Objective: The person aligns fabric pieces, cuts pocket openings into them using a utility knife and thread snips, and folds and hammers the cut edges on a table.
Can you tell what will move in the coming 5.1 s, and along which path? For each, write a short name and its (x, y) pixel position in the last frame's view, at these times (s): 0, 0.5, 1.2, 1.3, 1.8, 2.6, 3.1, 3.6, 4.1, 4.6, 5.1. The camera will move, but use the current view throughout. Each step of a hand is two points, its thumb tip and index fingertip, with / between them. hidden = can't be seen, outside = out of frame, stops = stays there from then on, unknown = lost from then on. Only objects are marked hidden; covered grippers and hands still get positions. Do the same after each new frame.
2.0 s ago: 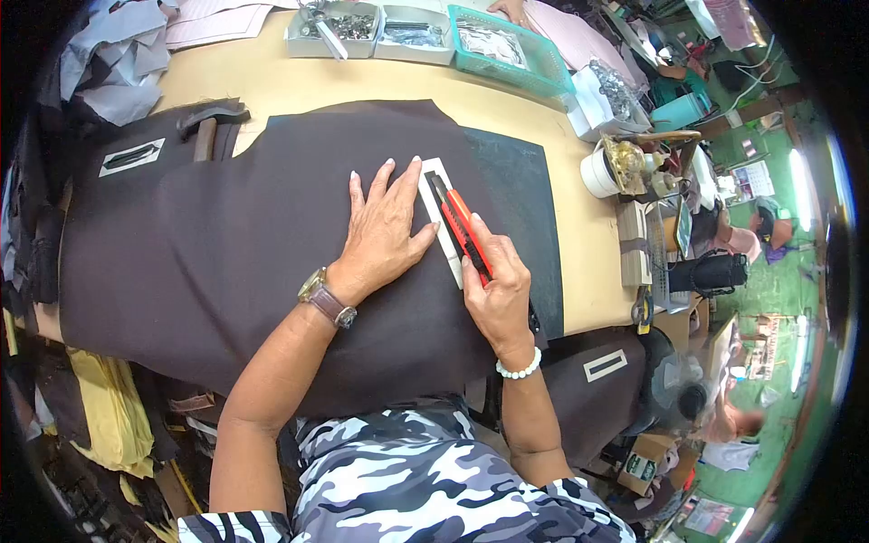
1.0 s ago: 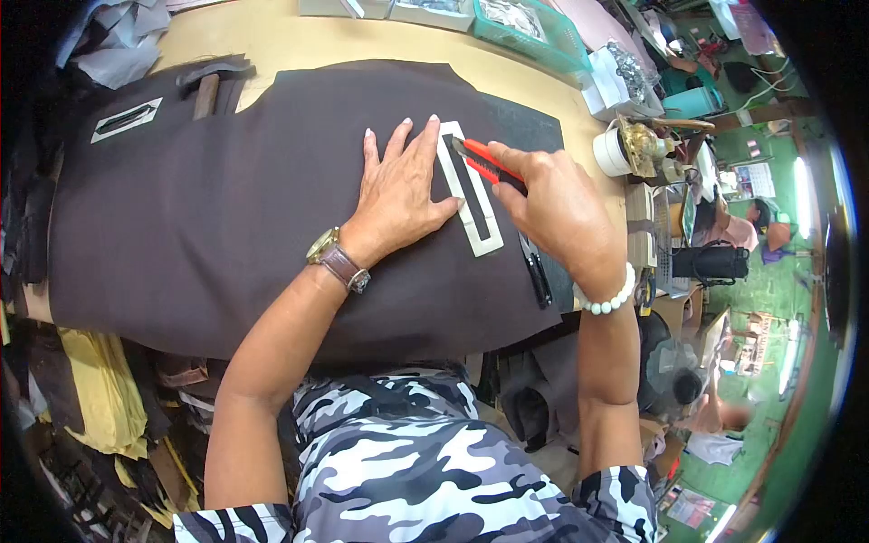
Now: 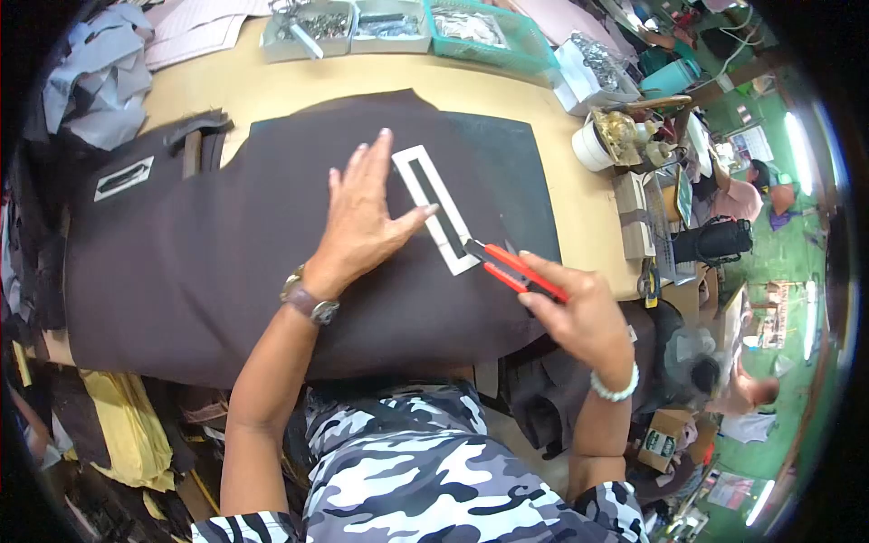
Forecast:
red utility knife: (517, 273) (527, 169) (530, 181) stops
black thread snips: (513, 250) (513, 250) (493, 223) (462, 238) (477, 295) (512, 305) (498, 302) (503, 315) (511, 307) (521, 340) (549, 283)
brown fabric panel with white pocket frame: (299, 238) (334, 261) (357, 278) (360, 279) (399, 313) (419, 321) (422, 321) (403, 320) (401, 317) (447, 331) (448, 335)
left hand: (428, 212)/(383, 134) (297, 154)/(267, 118) (350, 169)/(339, 174) (363, 166)/(356, 175) (448, 229)/(435, 224) (498, 272)/(496, 262) (486, 273)/(487, 266) (492, 279)/(491, 271) (495, 290)/(494, 281) (502, 299)/(509, 290) (503, 310)/(510, 294)
right hand: (526, 299)/(528, 250) (543, 189)/(564, 173) (490, 226)/(494, 211) (461, 243)/(452, 212) (484, 294)/(466, 278) (525, 295)/(520, 299) (504, 299)/(507, 301) (517, 308)/(511, 314) (514, 314)/(514, 317) (524, 336)/(533, 305) (523, 282)/(531, 278)

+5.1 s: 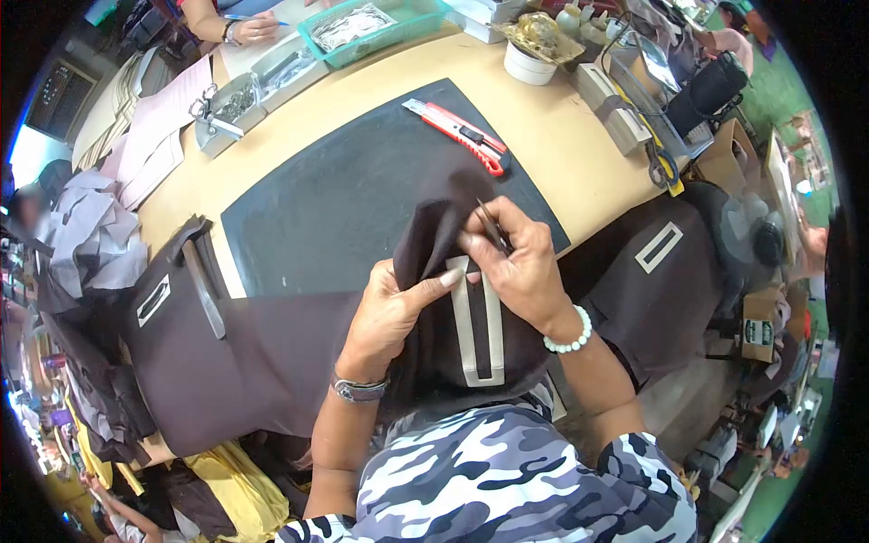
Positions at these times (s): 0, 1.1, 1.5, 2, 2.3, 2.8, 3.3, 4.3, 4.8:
black thread snips: (492, 229) (487, 225) (529, 225) (470, 267) (478, 267) (470, 263) (467, 266) (502, 217) (518, 219)
brown fabric panel with white pocket frame: (421, 319) (114, 313) (276, 262) (314, 276) (320, 271) (317, 276) (315, 274) (307, 270) (314, 282)
left hand: (454, 277)/(460, 258) (50, 287)/(48, 283) (375, 210)/(368, 213) (409, 233)/(411, 222) (426, 237)/(432, 230) (430, 245)/(434, 237) (428, 247)/(429, 237) (405, 241)/(402, 232) (416, 248)/(419, 235)
right hand: (460, 241)/(470, 233) (492, 226)/(487, 204) (541, 204)/(512, 190) (471, 257)/(465, 251) (480, 249)/(480, 251) (468, 256)/(476, 252) (478, 263)/(479, 266) (483, 227)/(480, 195) (427, 237)/(427, 224)

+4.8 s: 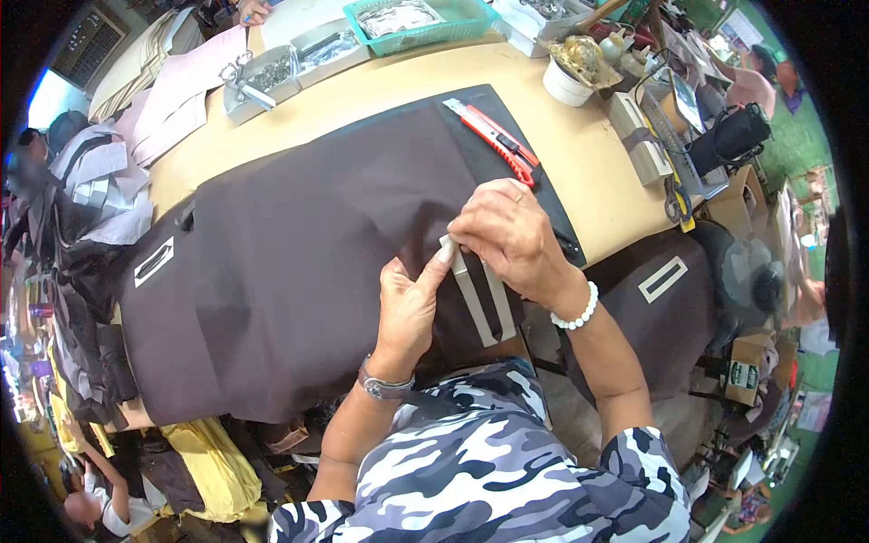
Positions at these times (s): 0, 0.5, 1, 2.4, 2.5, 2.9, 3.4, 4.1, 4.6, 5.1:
brown fabric panel with white pocket frame: (339, 265) (332, 267) (313, 268) (335, 283) (332, 284) (322, 287) (315, 273) (353, 236) (362, 260) (373, 265)
left hand: (447, 246)/(450, 233) (399, 226)/(396, 209) (407, 280)/(417, 246) (376, 257)/(371, 243) (374, 257)/(367, 241) (364, 252)/(357, 225) (358, 274)/(368, 247) (432, 330)/(371, 275) (233, 300)/(234, 284) (255, 291)/(227, 264)
right hand: (460, 236)/(464, 224) (463, 265)/(469, 220) (469, 282)/(467, 249) (442, 270)/(448, 212) (434, 265)/(436, 207) (385, 243)/(372, 188) (367, 204)/(365, 133) (448, 12)/(456, 13) (544, 75)/(540, 71) (516, 167)/(513, 129)

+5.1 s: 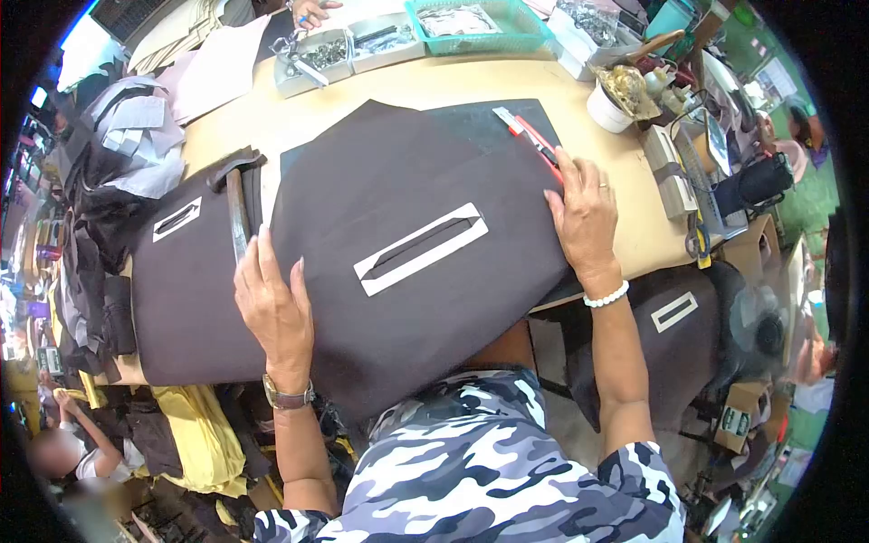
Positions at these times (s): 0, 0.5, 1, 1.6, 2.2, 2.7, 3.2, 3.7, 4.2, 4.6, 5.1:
brown fabric panel with white pocket frame: (414, 251) (420, 248) (428, 245) (425, 243) (413, 250) (406, 255) (401, 261) (395, 255) (206, 341) (250, 438) (184, 406)
left hand: (287, 259)/(265, 227) (436, 239)/(428, 237) (442, 237)/(431, 235) (439, 257)/(436, 248) (400, 283)/(390, 276) (376, 299)/(363, 290) (372, 303)/(350, 286) (302, 286)/(286, 261) (89, 369)/(85, 360) (182, 505)/(179, 500) (72, 353)/(72, 345)
right hand: (558, 181)/(562, 144) (473, 244)/(465, 217) (473, 243)/(466, 213) (481, 246)/(476, 226) (431, 251)/(420, 199) (407, 267)/(390, 218) (385, 282)/(366, 242) (404, 222)/(392, 183) (291, 255)/(285, 238) (300, 533)/(285, 523) (175, 312)/(165, 294)

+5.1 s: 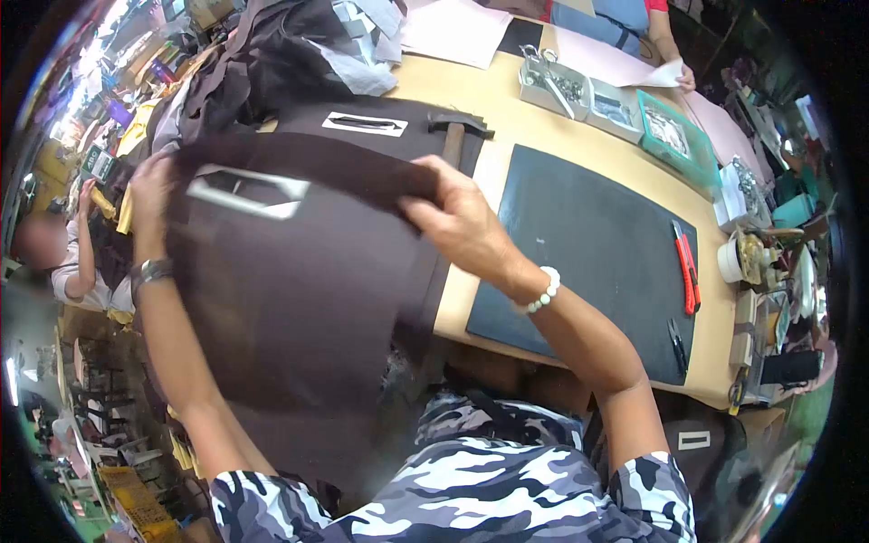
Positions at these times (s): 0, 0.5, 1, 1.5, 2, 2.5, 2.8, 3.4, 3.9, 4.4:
brown fabric panel with white pocket frame: (292, 299) (347, 187) (361, 181) (366, 172) (354, 179) (393, 178) stops
brown fabric panel with white pocket frame: (693, 462) (693, 462) (693, 462) (693, 462) (693, 462) (693, 462) (693, 462) (675, 473) (708, 453) (661, 299)
hammer: (452, 147) (452, 147) (452, 147) (452, 147) (464, 156) (449, 160) (493, 146) stops
left hand: (164, 158)/(167, 151) (307, 98)/(280, 80) (325, 147)/(295, 137) (379, 140)/(358, 113) (410, 146)/(387, 114) (417, 151)/(391, 124) (397, 150)/(387, 125) (423, 132)/(412, 102) (664, 419)/(677, 353) (645, 283)/(649, 225)
right hand: (408, 205)/(397, 180) (464, 129)/(478, 109) (467, 121)/(484, 105) (467, 145)/(490, 118) (460, 140)/(497, 109) (441, 144)/(466, 109) (441, 166)/(460, 152) (677, 437)/(695, 440) (725, 449)/(739, 442) (711, 346)/(763, 261)

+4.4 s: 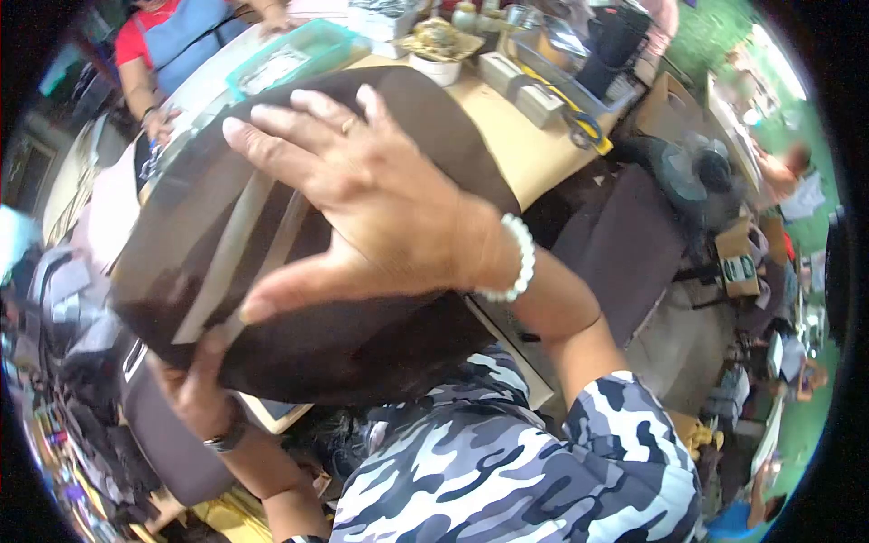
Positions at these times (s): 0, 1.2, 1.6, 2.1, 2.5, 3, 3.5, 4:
red utility knife: (373, 144) (373, 144) (373, 144) (373, 144) (371, 141) (334, 192) (327, 224) (328, 221)
black thread snips: (442, 208) (442, 208) (425, 207) (406, 222) (405, 239) stops
brown fabric panel with white pocket frame: (319, 244) (267, 324) (300, 307) (303, 312) (295, 307) stops
left hand: (212, 336)/(181, 286) (228, 180)/(197, 154) (351, 317)/(301, 272) (437, 313)/(419, 268) (317, 254)/(274, 218) (320, 247)/(253, 218) unknown
right hand: (270, 321)/(252, 122) (325, 273)/(320, 226) (423, 207)/(420, 167) (415, 227)/(416, 216) (391, 161)/(402, 140) (330, 215)/(317, 185) (335, 238)/(299, 213) (331, 237)/(298, 213)

